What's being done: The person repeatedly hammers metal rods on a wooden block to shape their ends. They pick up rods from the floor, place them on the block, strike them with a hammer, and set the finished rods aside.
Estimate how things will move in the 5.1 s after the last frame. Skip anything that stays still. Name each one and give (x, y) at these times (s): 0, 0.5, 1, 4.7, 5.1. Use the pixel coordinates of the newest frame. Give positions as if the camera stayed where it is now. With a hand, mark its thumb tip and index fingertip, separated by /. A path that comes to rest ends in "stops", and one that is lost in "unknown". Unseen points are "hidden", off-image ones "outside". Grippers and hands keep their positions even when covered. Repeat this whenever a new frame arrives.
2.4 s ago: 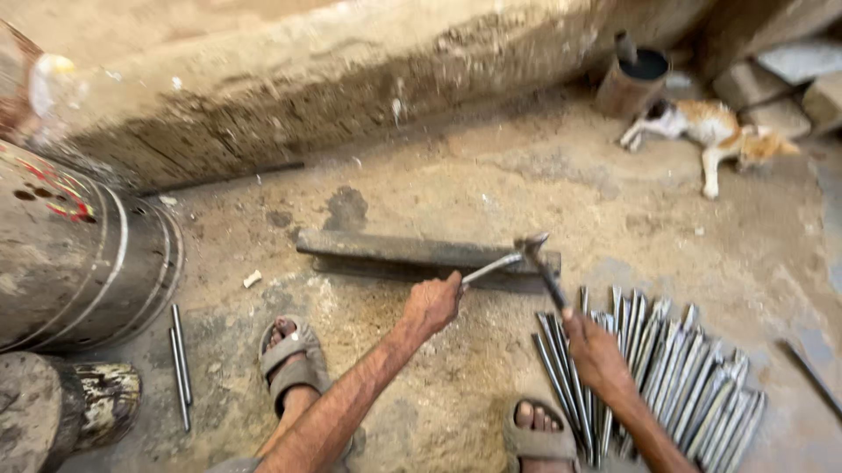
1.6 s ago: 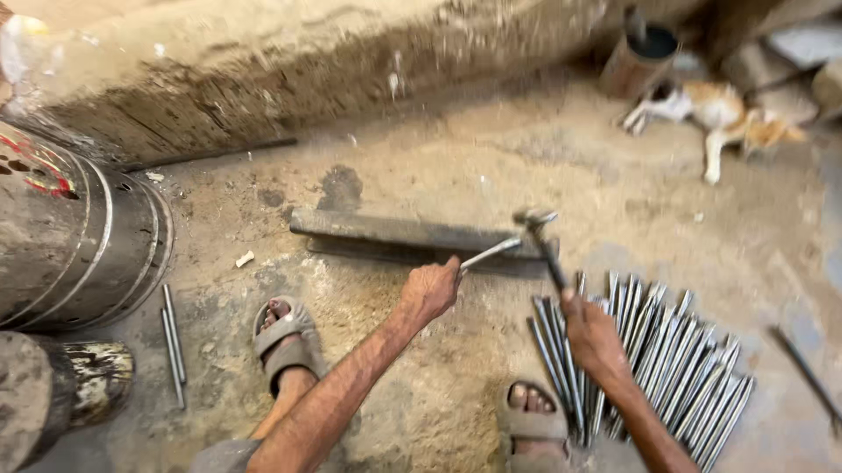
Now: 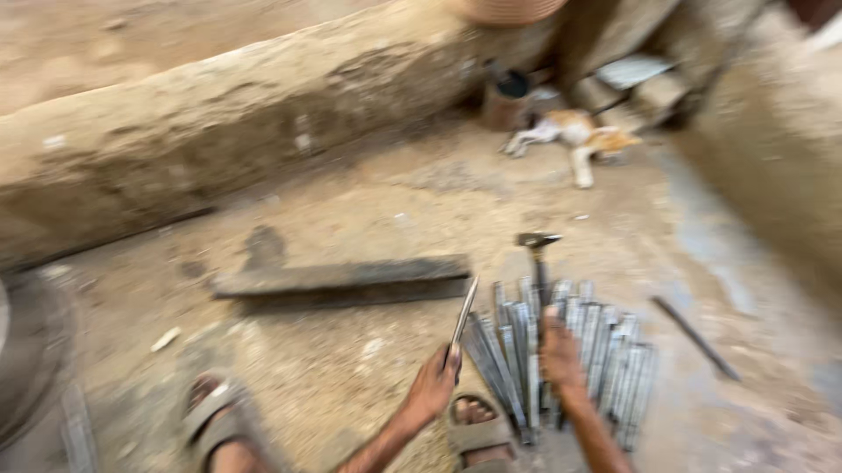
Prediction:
hammer with dark handle: (542, 279) (518, 286) (498, 314) (485, 317) (478, 329)
shiny metal rod: (462, 322) (487, 338) hidden hidden hidden
shiny metal rod: (83, 468) (83, 468) (83, 468) (12, 370) (385, 254)
left hand: (458, 350)/(457, 360) (493, 384)/(491, 345) outside (55, 413)/(62, 363) (360, 282)/(363, 268)
right hand: (546, 324)/(543, 315) (530, 318)/(523, 344) (501, 335)/(511, 329) (470, 349)/(481, 353) (485, 343)/(490, 346)

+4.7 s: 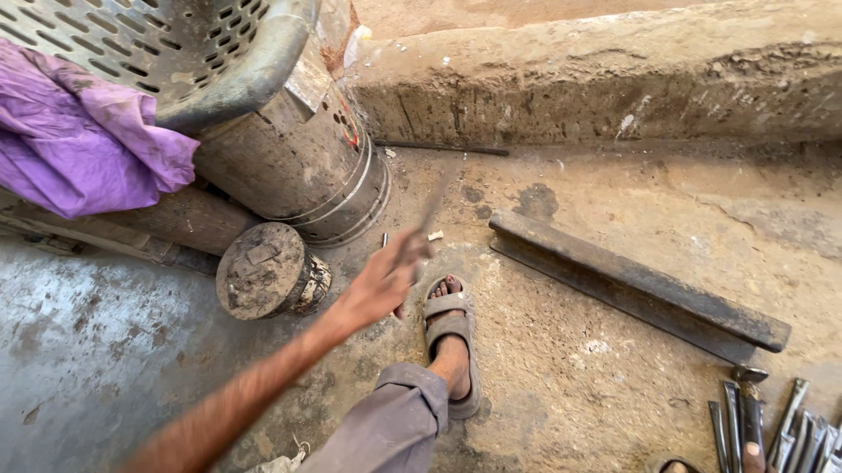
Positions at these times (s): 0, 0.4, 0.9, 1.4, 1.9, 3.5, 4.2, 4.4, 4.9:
hammer with dark handle: (751, 414) (732, 420) (759, 407) (788, 323) (744, 357) (816, 369) (752, 380) (760, 380) (777, 387)
shiny metal rod: (426, 221) (718, 284) (656, 312) (662, 312) (659, 314) (664, 316) (662, 323) stops
left hand: (415, 260)/(426, 230) (666, 295)/(665, 282) (626, 312)/(614, 313) (632, 313)/(631, 304) (624, 310)/(611, 312) (630, 320)/(619, 321) (635, 336)/(619, 323) (639, 332)/(623, 315) (636, 327)/(621, 320)
right hand: (709, 433)/(714, 445) (737, 441)/(733, 448) (768, 451)/(747, 470) (793, 411)/(786, 385) (753, 402)/(735, 420) (798, 402)/(772, 408) (763, 426)/(746, 457) (769, 421)/(752, 458) (787, 433)/(760, 457)

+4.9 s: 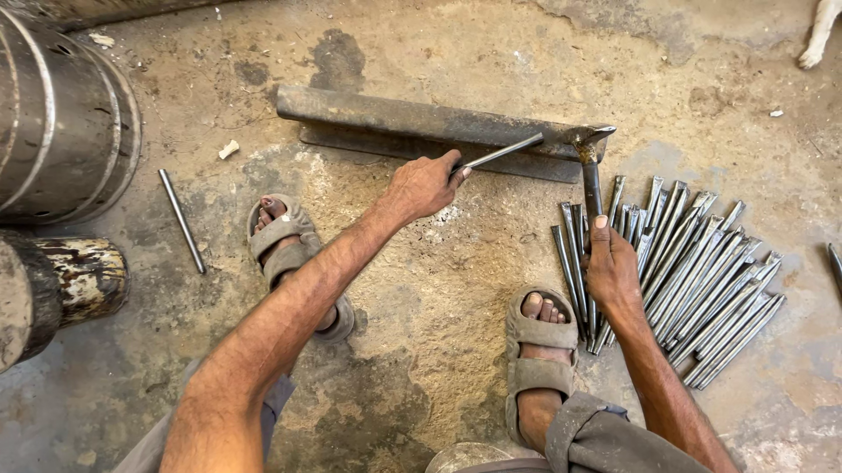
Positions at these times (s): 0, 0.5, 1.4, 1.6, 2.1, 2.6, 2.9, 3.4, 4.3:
hammer with dark handle: (592, 184) (597, 186) (646, 116) (698, 157) (619, 153) (562, 163) (575, 151) (563, 174) (620, 123)
shiny metal rod: (495, 155) (490, 158) (493, 151) (493, 150) (493, 151) (487, 154) (486, 150) (489, 149) (477, 141)
left hand: (467, 173)/(454, 169) (460, 180)/(449, 180) (463, 171)/(449, 174) (464, 172)/(450, 175) (459, 173)/(447, 176) (458, 173)/(445, 175) (464, 168)/(451, 163) (463, 168)/(444, 168) (457, 155)/(436, 157)
right hand: (602, 224)/(585, 250) (607, 226)/(590, 257) (657, 182)/(628, 215) (635, 198)/(623, 208) (601, 191)/(593, 219) (589, 191)/(578, 224) (590, 191)/(585, 215) (578, 213)/(574, 224) (624, 180)/(598, 212)

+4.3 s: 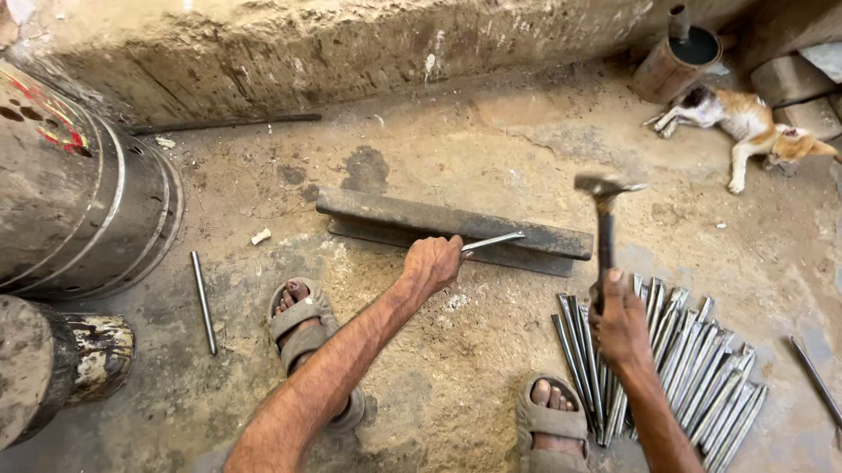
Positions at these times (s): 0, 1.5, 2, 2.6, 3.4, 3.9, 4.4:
hammer with dark handle: (605, 236) (544, 261) (544, 261) (545, 261) (547, 261) (548, 252) (540, 252)
right hand: (615, 282)/(595, 309) (553, 294)/(547, 315) (552, 294)/(547, 315) (553, 294)/(548, 317) (555, 295)/(549, 317) (560, 282)/(562, 308) (552, 287)/(553, 308)

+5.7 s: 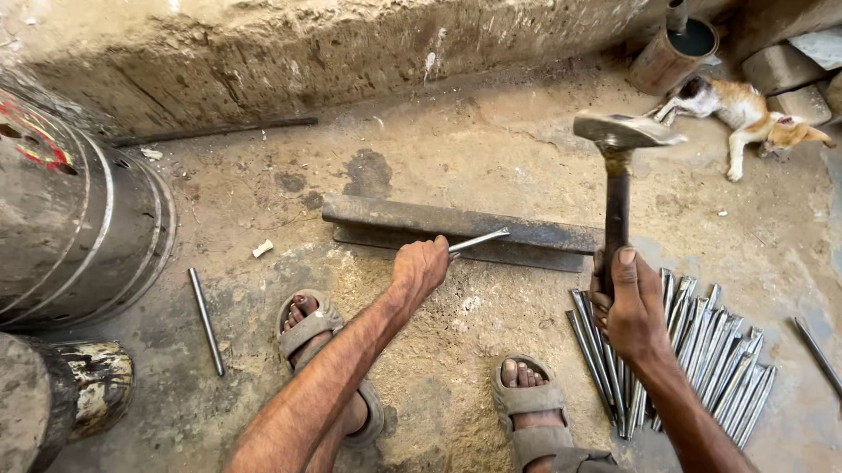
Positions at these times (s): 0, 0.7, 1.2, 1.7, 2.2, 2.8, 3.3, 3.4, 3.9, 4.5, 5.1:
hammer with dark handle: (617, 204) (550, 246) (544, 256) (543, 258) (543, 256) (566, 246) (542, 254) (544, 246) (533, 256) (535, 259) (567, 273)
shiny metal rod: (472, 242) (472, 240) (481, 281) (483, 254) (481, 240) (483, 237) (477, 239) (474, 233) (465, 285) (481, 284) (501, 252)
left hand: (449, 253)/(430, 260) (453, 248)/(437, 251) (466, 286)/(452, 285) (460, 272)/(443, 275) (464, 252)/(445, 254) (461, 246)/(439, 252) (456, 248)/(439, 256) (458, 252)/(441, 257) (455, 291)/(443, 288) (475, 288)/(460, 289) (479, 265)/(464, 264)
right hand: (620, 268)/(595, 284) (555, 272)/(560, 301) (557, 288)/(555, 314) (558, 293)/(551, 310) (561, 293)/(556, 310) (577, 279)/(572, 298) (560, 273)/(561, 302) (555, 265)/(558, 292) (548, 285)/(546, 303) (553, 287)/(550, 313) (589, 310)/(577, 331)

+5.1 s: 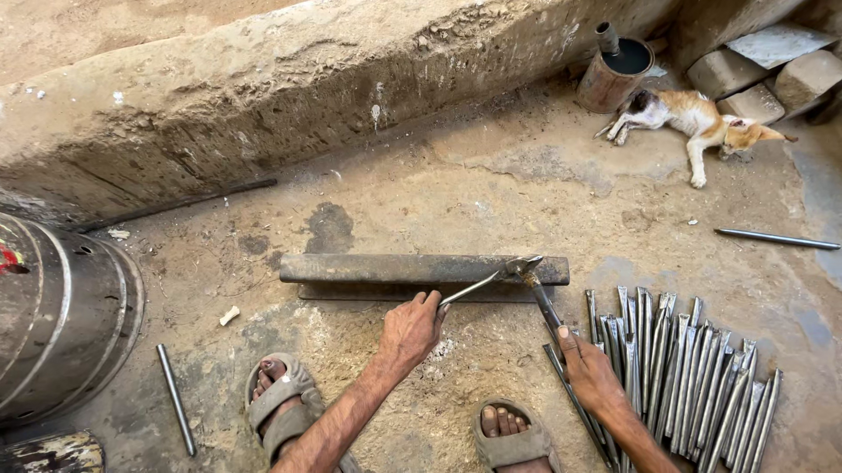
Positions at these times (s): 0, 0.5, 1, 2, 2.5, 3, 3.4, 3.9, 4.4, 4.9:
hammer with dark handle: (543, 301) (554, 282) (552, 274) (511, 290) (549, 292) (535, 296) (566, 301) (547, 287) (544, 292) (550, 280)
shiny metal rod: (467, 290) (464, 284) (463, 286) (467, 345) (483, 282) (487, 280) stops
left hand: (446, 307)/(432, 307) (444, 300)/(429, 304) (442, 301)/(429, 307) (465, 348)/(457, 352) (469, 298)/(453, 312) (476, 292)/(459, 303) stops
right hand: (568, 338)/(562, 360) (581, 333)/(571, 359) (571, 322)/(560, 342) (530, 322)/(528, 337) (568, 334)/(561, 344) (558, 328)/(559, 346) (577, 323)/(567, 326) (575, 314)/(575, 330) (571, 325)/(571, 345) (582, 316)/(583, 346)

